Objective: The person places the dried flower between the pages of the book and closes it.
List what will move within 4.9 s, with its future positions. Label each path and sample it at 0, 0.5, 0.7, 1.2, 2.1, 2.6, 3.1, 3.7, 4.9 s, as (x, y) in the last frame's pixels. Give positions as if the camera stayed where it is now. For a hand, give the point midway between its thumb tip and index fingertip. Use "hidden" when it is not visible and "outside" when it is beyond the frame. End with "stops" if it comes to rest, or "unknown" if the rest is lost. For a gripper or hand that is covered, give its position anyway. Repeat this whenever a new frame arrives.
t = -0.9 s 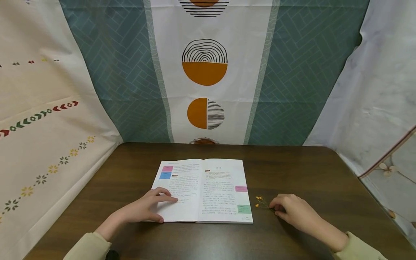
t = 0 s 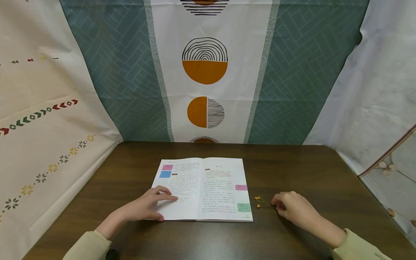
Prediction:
dried yellow flower sprig: (261, 202) (261, 203) (264, 205) (261, 203) (249, 187) (233, 176) (221, 170) (211, 169) (212, 172)
right hand: (274, 209) (275, 209) (275, 209) (274, 205) (261, 190) (244, 179) (230, 171) (219, 171) (221, 175)

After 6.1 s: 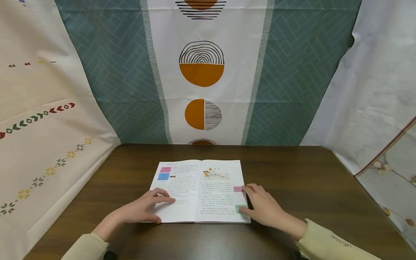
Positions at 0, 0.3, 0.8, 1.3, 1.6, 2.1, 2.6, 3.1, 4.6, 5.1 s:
illustrated paperback book: (198, 191) (198, 191) (198, 191) (198, 191) (198, 190) (198, 191) (197, 190) (198, 190) (200, 192) (207, 191)
left hand: (166, 213) (165, 212) (158, 207) (153, 201) (152, 196) (152, 195) (152, 192) (151, 187) (168, 164) (181, 159)
right hand: (239, 200) (244, 209) (246, 211) stops

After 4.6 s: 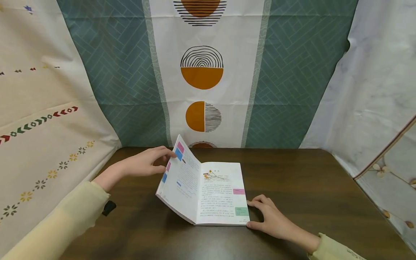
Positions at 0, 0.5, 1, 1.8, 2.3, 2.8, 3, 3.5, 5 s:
illustrated paperback book: (200, 191) (207, 190) (217, 192) (217, 189) (218, 189) (221, 190) stops
left hand: (169, 164) (182, 159) (199, 158) (220, 163) (235, 172) (241, 181) (242, 184) (243, 189) unknown

